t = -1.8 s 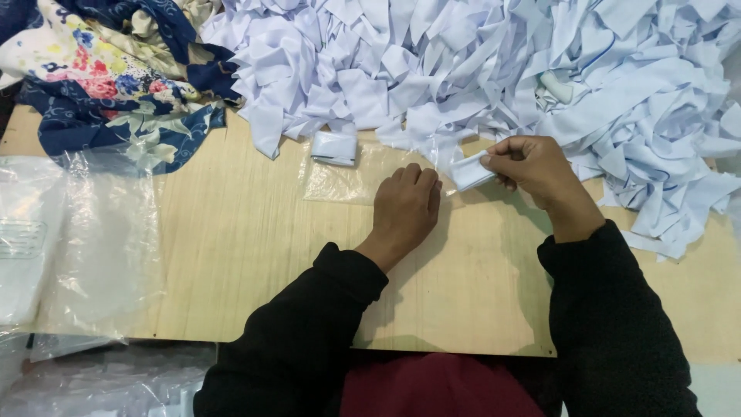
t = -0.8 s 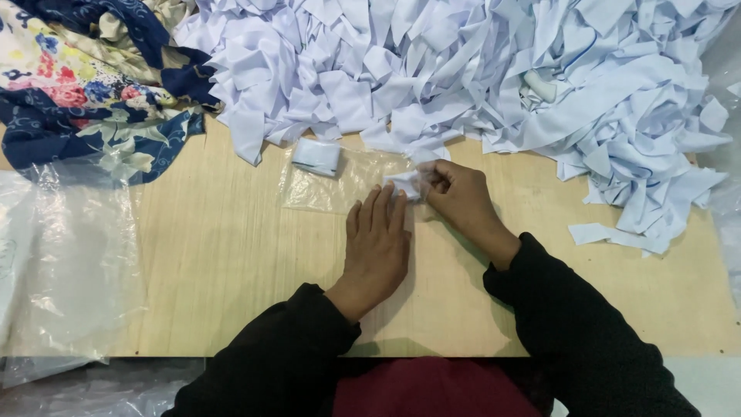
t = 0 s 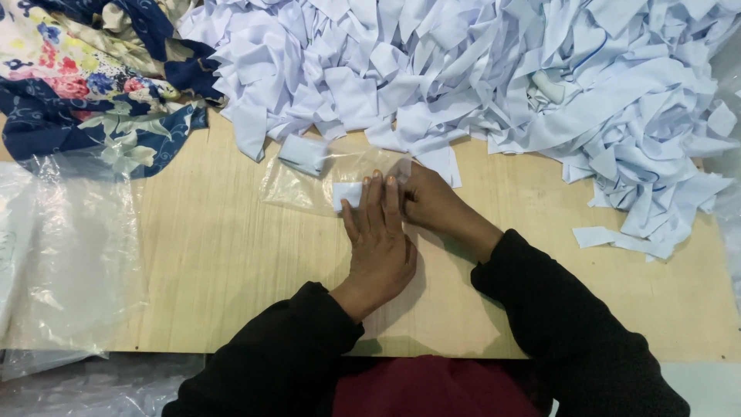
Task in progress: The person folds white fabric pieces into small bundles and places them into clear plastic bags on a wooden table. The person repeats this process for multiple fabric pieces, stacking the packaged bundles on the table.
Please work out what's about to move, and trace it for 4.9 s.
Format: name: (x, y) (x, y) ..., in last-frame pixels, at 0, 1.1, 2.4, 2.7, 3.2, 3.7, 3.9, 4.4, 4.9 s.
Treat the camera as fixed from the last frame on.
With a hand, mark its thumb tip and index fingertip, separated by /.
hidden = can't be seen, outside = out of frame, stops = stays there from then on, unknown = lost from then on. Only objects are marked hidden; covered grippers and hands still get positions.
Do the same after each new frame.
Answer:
small clear plastic bag: (336, 180) (327, 182) (338, 184) (354, 171) (342, 175) (341, 177) (346, 177) (378, 180) (394, 176)
folded white fabric bundle: (351, 196) (335, 198) (326, 197) (341, 186) (325, 186) (321, 185) (321, 185) (326, 183) (331, 180)
folded white fabric bundle: (303, 154) (303, 161) (308, 166) (319, 156) (327, 156) (337, 157) (335, 156) (337, 158) (344, 154)
left hand: (400, 238)/(392, 180) (389, 232)/(375, 172) (385, 225)/(387, 166) (361, 207)/(352, 169) (372, 223)/(353, 176) (371, 225)/(356, 177) (369, 223)/(354, 177) (364, 199)/(362, 173) (391, 210)/(373, 170)
right hand: (388, 193)/(389, 191) (384, 198)/(378, 197) (384, 194)/(386, 175) (407, 179)/(393, 182) (378, 197)/(389, 197) (362, 207)/(381, 201) (377, 200)/(388, 198) (423, 182)/(416, 198) (463, 151)/(442, 154)

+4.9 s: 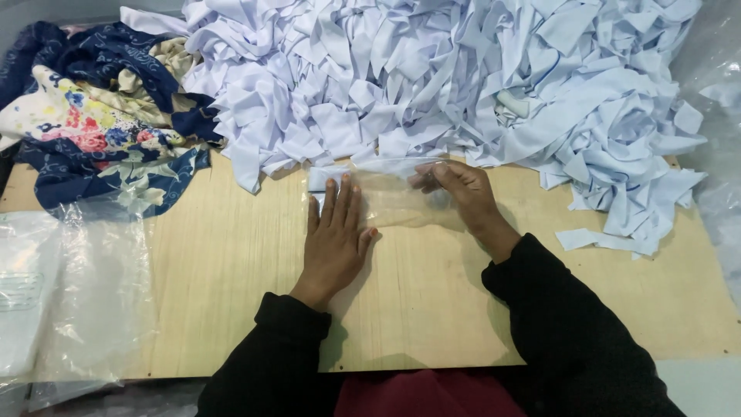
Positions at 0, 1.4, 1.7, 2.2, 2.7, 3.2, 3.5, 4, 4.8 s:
small clear plastic bag: (382, 196) (399, 201) (400, 197) (397, 194) (400, 193) (411, 195) stops
folded white fabric bundle: (318, 203) (354, 206) (356, 208) (355, 208) (362, 207) (359, 208) hidden hidden hidden
folded white fabric bundle: (329, 178) (347, 180) stops
left hand: (376, 226)/(358, 190) (366, 223)/(361, 194) (364, 226)/(361, 194) (366, 223)/(360, 192) (368, 227)/(365, 192) (369, 225)/(360, 190) (387, 145)/(390, 121) outside outside
right hand: (434, 167)/(417, 170) (453, 163)/(438, 167) (456, 160)/(439, 167) (459, 158)/(442, 164) (458, 162)/(447, 157) (489, 168)/(486, 165) (549, 155)/(545, 150) outside outside

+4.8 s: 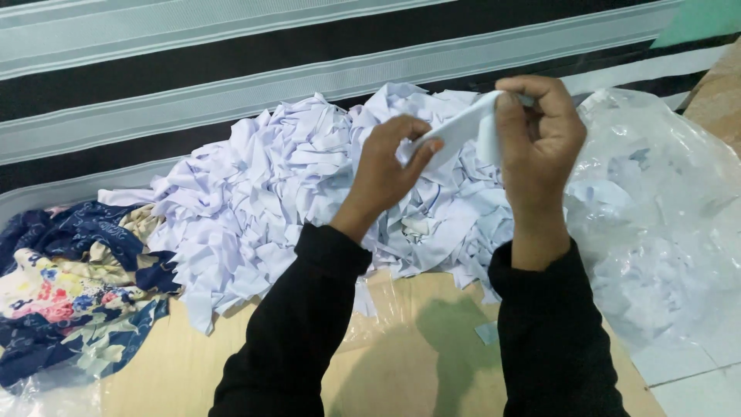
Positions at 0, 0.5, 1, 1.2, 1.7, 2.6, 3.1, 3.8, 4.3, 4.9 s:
long white fabric strip: (463, 127) (570, 378) (439, 375) (375, 382) (296, 397) outside (377, 378) (382, 388) (383, 388) (375, 391)
left hand: (440, 143)/(433, 139) (404, 327)/(405, 328) (208, 366)/(214, 354) (123, 403)/(127, 385) outside/(74, 407) outside (359, 414)/(363, 393) outside outside/(262, 405) outside/(246, 405)

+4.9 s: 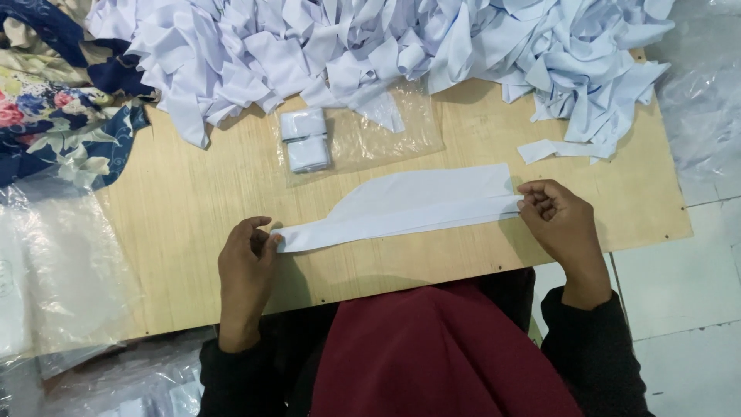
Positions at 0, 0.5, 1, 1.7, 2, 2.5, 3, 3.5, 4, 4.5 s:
long white fabric strip: (405, 210) (400, 210) (397, 209) (393, 213) (390, 219) (388, 220) (384, 222) (388, 220) (408, 219) (435, 209)
left hand: (275, 234)/(266, 220) (264, 237)/(261, 220) (266, 228)/(264, 213) (341, 207)/(349, 204) (345, 220)/(356, 216) (343, 224)/(354, 222) (270, 235)/(267, 222) (276, 239)/(272, 244) (311, 208)/(320, 212) (394, 194)/(390, 204)
right hand: (525, 206)/(521, 191) (520, 211)/(517, 195) (516, 197)/(512, 187) (490, 190)/(487, 189) (494, 209)/(488, 208) (503, 215)/(490, 214) (510, 215)/(491, 214) (363, 243)/(358, 234) (337, 243)/(330, 238) (469, 211)/(466, 207)

